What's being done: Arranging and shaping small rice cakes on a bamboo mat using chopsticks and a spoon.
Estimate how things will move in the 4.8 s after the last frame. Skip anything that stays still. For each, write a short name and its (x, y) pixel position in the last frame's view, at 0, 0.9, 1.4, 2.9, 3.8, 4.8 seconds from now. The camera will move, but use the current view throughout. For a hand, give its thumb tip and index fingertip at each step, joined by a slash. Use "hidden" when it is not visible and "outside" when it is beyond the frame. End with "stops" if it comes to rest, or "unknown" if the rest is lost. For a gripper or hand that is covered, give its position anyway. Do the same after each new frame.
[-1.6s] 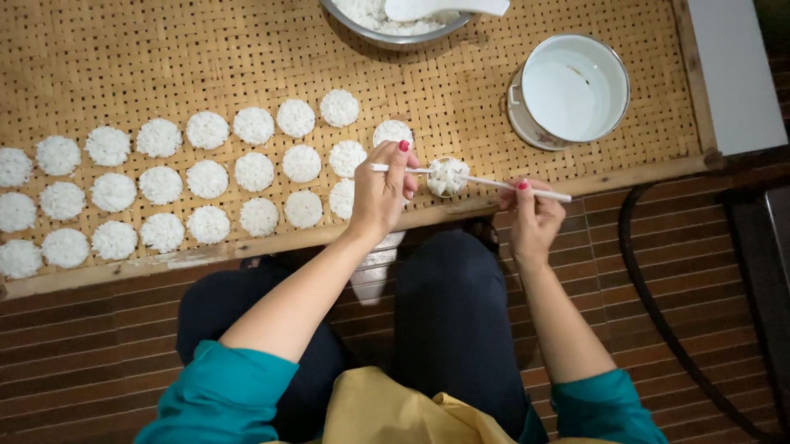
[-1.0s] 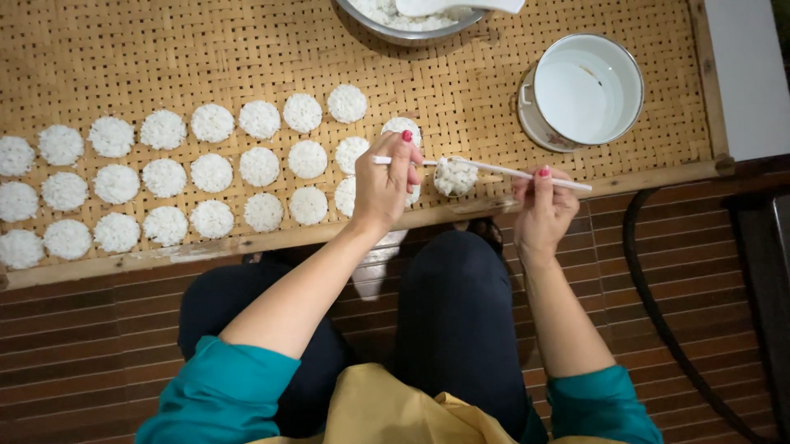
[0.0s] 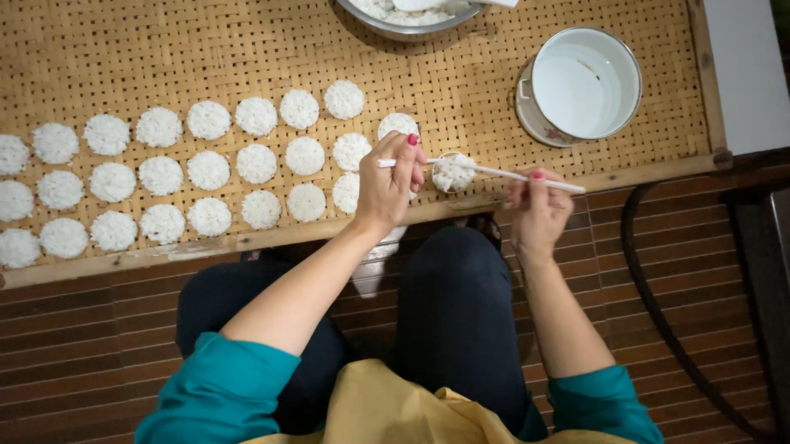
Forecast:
white chopstick: (521, 178) (522, 189) (521, 182) (529, 180) (533, 190) (528, 174)
left hand: (413, 136)/(427, 166) (417, 132)/(425, 166) (415, 134)/(421, 172) (434, 137)/(436, 173) (438, 138)/(437, 170) (428, 133)/(431, 170)
right hand: (540, 171)/(528, 173) (541, 179)/(527, 180) (544, 177)/(530, 177) (553, 175)/(539, 177) (552, 183)/(537, 184) (550, 169)/(534, 171)

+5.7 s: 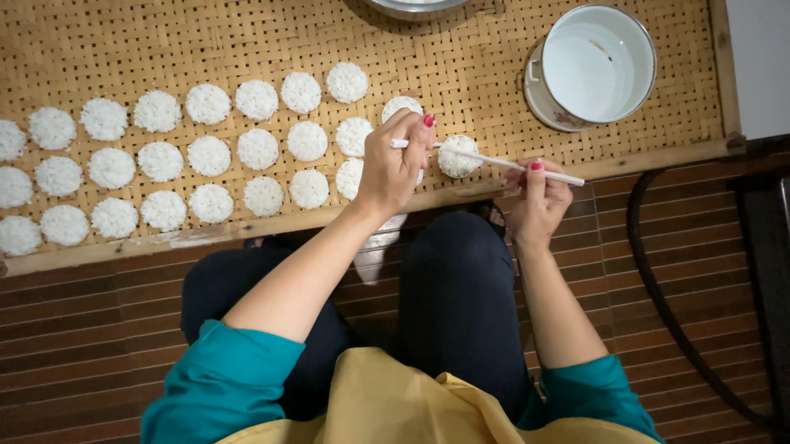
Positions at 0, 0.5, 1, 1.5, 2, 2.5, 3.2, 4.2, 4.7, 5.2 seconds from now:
white chopstick: (421, 144) (421, 142) (420, 143) (422, 149) (424, 147) (425, 147) (431, 157) (432, 159) (428, 154) (423, 151)
white chopstick: (518, 166) (510, 174) (510, 167) (519, 160) (519, 169) (517, 178) (534, 181) (545, 185) (545, 184) (538, 176)
left hand: (427, 118)/(430, 157) (429, 117)/(431, 157) (429, 119)/(430, 156) (431, 122)/(433, 158) (433, 123)/(434, 157) (434, 119)/(436, 158) (444, 131)/(444, 169) (442, 135)/(444, 168) (442, 133)/(443, 166) (433, 126)/(437, 159)
right hand: (541, 161)/(526, 163) (530, 165)/(514, 168) (530, 158)/(515, 163) (541, 152)/(527, 155) (542, 161)/(529, 164) (539, 171)/(529, 174) (558, 172)/(545, 177) (574, 179)/(557, 182) (573, 179)/(558, 180) (564, 170)/(550, 171)

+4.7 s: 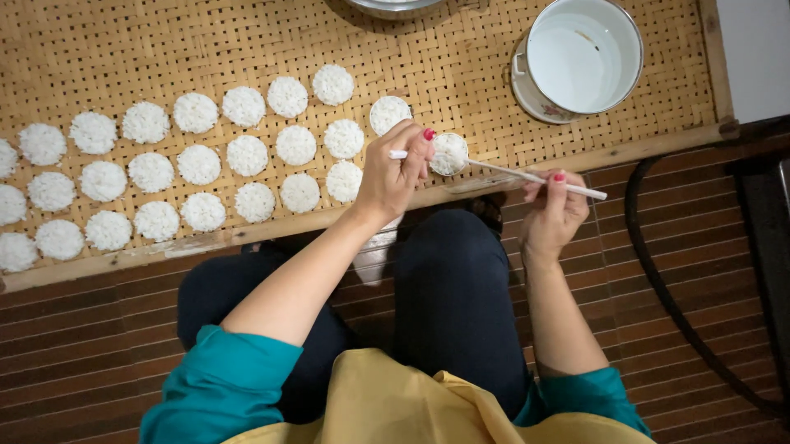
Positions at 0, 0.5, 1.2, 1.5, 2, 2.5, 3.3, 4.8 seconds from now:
white chopstick: (537, 179) (530, 171) (519, 167) (511, 160) (517, 159) (505, 165) (501, 160) (520, 165)
left hand: (429, 132)/(432, 165) (419, 125)/(426, 159) (418, 123)/(424, 159) (416, 121)/(423, 157) stops
right hand: (565, 173)/(551, 174) (556, 164)/(542, 166) (544, 161)/(534, 163) (535, 151)/(522, 156) (543, 154)/(530, 156) (529, 154)/(514, 159) (524, 147)/(509, 152) (545, 156)/(536, 160)

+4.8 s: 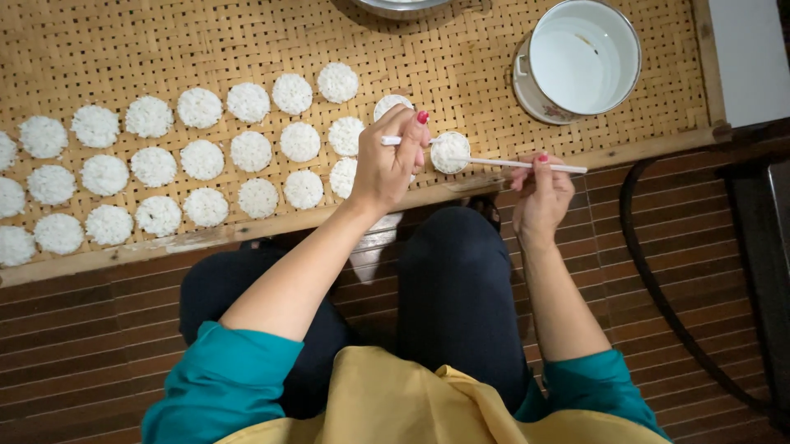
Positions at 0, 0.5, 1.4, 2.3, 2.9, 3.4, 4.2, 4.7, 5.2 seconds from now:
white chopstick: (520, 164) (537, 173) (529, 162) (524, 157) (526, 157) (536, 162) (536, 168) (526, 169) (515, 170)
right hand: (545, 155)/(535, 159) (563, 165)/(555, 169) (556, 152)/(544, 157) (550, 145)/(535, 151) (554, 148)/(538, 153) (563, 154)/(551, 158) (566, 160)/(555, 164) (558, 157)/(544, 161) (542, 160)/(529, 166)

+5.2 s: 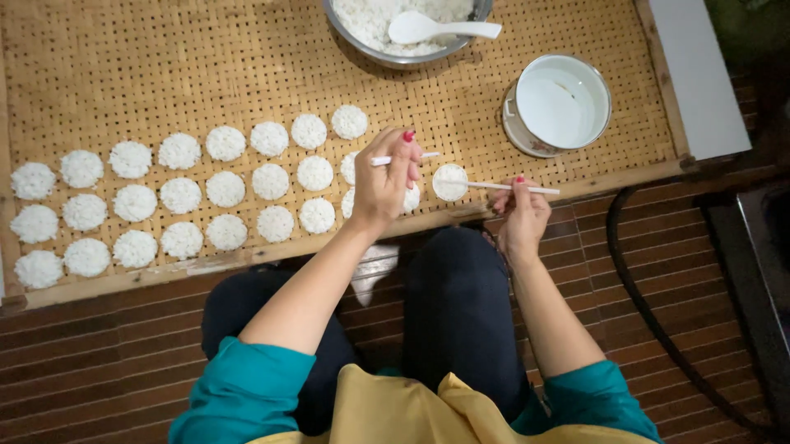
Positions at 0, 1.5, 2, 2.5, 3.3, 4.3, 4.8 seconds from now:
white chopstick: (405, 158) (244, 139) (247, 133) stops
white chopstick: (500, 186) (258, 133) (263, 130) stops
left hand: (411, 131)/(421, 161) (200, 118)/(229, 128) (208, 112)/(235, 122) stops
right hand: (523, 176)/(512, 182) (416, 162)/(390, 127) (412, 171)/(386, 131) (405, 174)/(392, 134) (408, 169)/(393, 133) (405, 167)/(394, 142) (407, 166)/(394, 132)

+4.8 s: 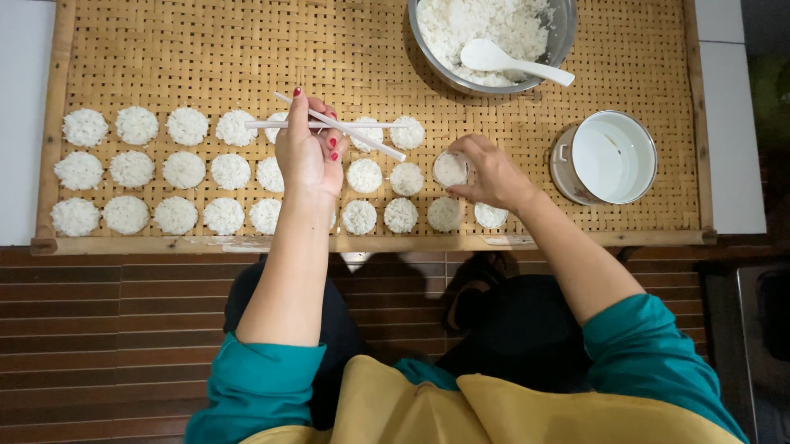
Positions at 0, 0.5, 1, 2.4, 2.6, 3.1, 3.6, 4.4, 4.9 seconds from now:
white chopstick: (323, 125) (332, 123) (334, 123) (334, 123) (335, 123) (353, 134) (385, 99) (399, 92) (401, 92)
white chopstick: (341, 126) (346, 125) (349, 126) (347, 127) (347, 125) (346, 145) (397, 102) (405, 91) (406, 91)
small ring mold: (453, 169) (493, 161) (485, 169) (493, 171) (493, 172) (501, 189) stops
white plastic rice spoon: (512, 63) (512, 63) (512, 63) (512, 63) (512, 63) (514, 52) outside (518, 33) outside
left hand: (290, 92)/(315, 111) (297, 90)/(321, 109) (303, 87)/(325, 107) (300, 87)/(324, 109) (299, 87)/(323, 110) (322, 91)/(338, 112) (386, 49)/(384, 61) (413, 50)/(410, 56) (418, 55)/(418, 58)
right hand: (454, 190)/(452, 154) (486, 178)/(496, 137) (475, 191)/(483, 149) (476, 188)/(481, 150) (471, 191)/(483, 148) (542, 71)/(549, 47) (520, 21)/(509, 7) (550, 56)/(532, 47) (565, 22)/outside

